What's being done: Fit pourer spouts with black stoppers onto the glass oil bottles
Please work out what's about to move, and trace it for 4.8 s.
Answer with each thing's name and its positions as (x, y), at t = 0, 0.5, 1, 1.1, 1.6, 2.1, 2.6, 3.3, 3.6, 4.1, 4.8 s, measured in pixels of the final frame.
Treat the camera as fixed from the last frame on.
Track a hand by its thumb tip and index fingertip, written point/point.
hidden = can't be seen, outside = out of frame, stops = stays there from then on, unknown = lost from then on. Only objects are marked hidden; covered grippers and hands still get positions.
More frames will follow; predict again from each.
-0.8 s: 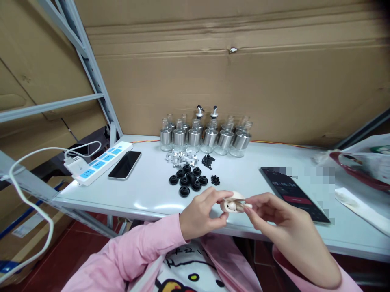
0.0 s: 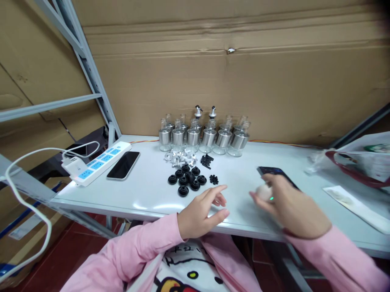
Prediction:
cream earbud case: (264, 193) (306, 177) (316, 179) stops
glass oil bottle with steel sleeve: (211, 128) (211, 128) (211, 128) (211, 128) (213, 126) (226, 125) (254, 121) (232, 147) (228, 144) (230, 147) (232, 147)
silver pourer spout with black stopper: (213, 113) (213, 113) (213, 113) (213, 113) (228, 105) (251, 94) (286, 76) (210, 147) (206, 150) (208, 160) (208, 159)
small black spout lever: (214, 107) (214, 107) (214, 107) (214, 107) (231, 97) (255, 83) (294, 60) (201, 148) (197, 151) (200, 166) hidden
left hand: (229, 214)/(229, 187) (221, 209)/(225, 193) (204, 138)/(206, 127) (203, 121)/(205, 111) (218, 109)/(217, 105) unknown
right hand: (252, 190)/(261, 176) (298, 175)/(312, 180) (225, 152)/(219, 153) (213, 153)/(208, 155) (215, 154)/(209, 147) (217, 152)/(213, 140) (230, 136)/(267, 118) (222, 146)/(224, 136) (228, 143)/(222, 136) (226, 141)/(220, 139) (227, 143)/(224, 138)

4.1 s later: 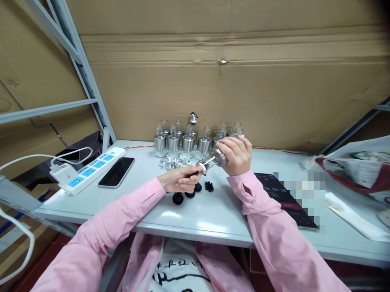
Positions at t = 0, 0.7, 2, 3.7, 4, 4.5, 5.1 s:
glass oil bottle with steel sleeve: (223, 155) (225, 155) (202, 139) (206, 135) stops
silver pourer spout with black stopper: (202, 168) (203, 167) (180, 145) (167, 145) (174, 155) (189, 179) (191, 166)
small black spout lever: (194, 174) hidden hidden hidden hidden hidden (195, 163)
left hand: (204, 168)/(192, 178) (208, 176)/(193, 181) (180, 150)/(175, 152) (172, 144)/(172, 139) (187, 156)/(196, 151) (194, 170)/(209, 163) (195, 169)/(192, 164)
right hand: (220, 149)/(214, 146) (221, 150)/(219, 145) (194, 145)/(203, 133) (230, 150)/(239, 138) (207, 152)/(206, 155) (193, 178)/(188, 170) (189, 172)/(190, 157)

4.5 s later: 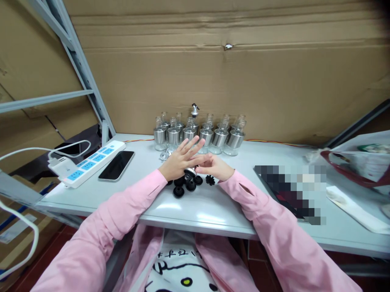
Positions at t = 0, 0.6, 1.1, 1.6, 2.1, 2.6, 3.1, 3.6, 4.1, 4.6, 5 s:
silver pourer spout with black stopper: (191, 172) (192, 159) (195, 168) (185, 157) stops
small black spout lever: hidden (197, 156) (204, 156) (212, 157) (210, 159) (211, 160) (209, 163) hidden hidden hidden hidden
left hand: (196, 164)/(211, 156) (196, 163)/(193, 157) (197, 164)/(191, 165) (192, 158)/(184, 159) (190, 159)/(182, 159) (190, 160)/(183, 160) stops
right hand: (195, 171)/(189, 164) (190, 165)/(191, 150) (208, 155)/(202, 158) (212, 157)/(212, 158) (213, 157)/(209, 158) (214, 158)/(211, 160) (213, 165)/(209, 164) (209, 160)/(207, 157) (201, 169)/(204, 153) (201, 168)/(200, 157) (201, 167)/(202, 157)

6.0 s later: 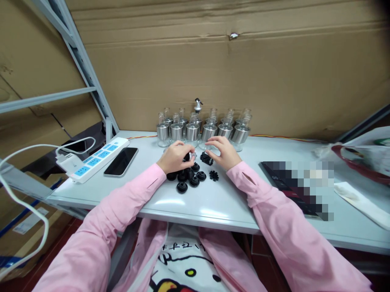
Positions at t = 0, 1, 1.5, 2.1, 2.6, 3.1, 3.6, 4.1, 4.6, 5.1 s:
left hand: (193, 156)/(194, 154) (195, 156)/(201, 153) (197, 158)/(198, 157) (196, 155)/(198, 154) (196, 155)/(199, 155) (198, 156)/(199, 156) stops
right hand: (205, 152)/(203, 147) (202, 156)/(197, 156) (200, 157)/(197, 159) (199, 155)/(198, 156) (199, 155)/(196, 153) (199, 156)/(198, 155) stops

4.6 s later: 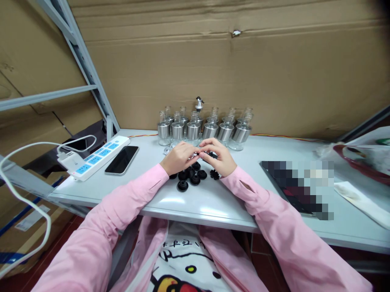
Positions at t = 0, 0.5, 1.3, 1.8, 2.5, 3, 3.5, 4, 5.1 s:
right hand: (200, 153)/(198, 154) (202, 153)/(201, 155) (215, 169)/(216, 170) (209, 170)/(217, 172) (208, 169)/(210, 173) (214, 182)/(211, 172) (209, 177)/(211, 173) (209, 172)/(212, 172) (208, 173)/(212, 173)

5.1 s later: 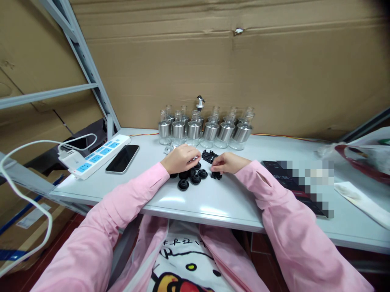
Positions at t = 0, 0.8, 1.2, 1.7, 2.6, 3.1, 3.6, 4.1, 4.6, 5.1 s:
silver pourer spout with black stopper: (195, 158) (196, 156) (197, 155) (199, 154) (197, 152) (196, 152) (196, 151) (195, 150) (198, 153) (197, 155)
left hand: (199, 158)/(198, 159) (198, 152)/(196, 152) (206, 161)/(197, 155) (205, 162)/(203, 149) (203, 163)/(200, 148) (203, 161)/(201, 151) (203, 157)/(201, 153) (203, 154)/(200, 152) (204, 160)/(203, 148) (204, 164)/(202, 150)
right hand: (208, 172)/(213, 173) (208, 159)/(210, 163) (200, 155)/(198, 159) (201, 156)/(207, 152) (201, 155)/(208, 155) (199, 159)/(209, 156) (198, 157)/(207, 159) (200, 156)/(200, 162) (201, 155)/(202, 151) (201, 158)/(207, 156)

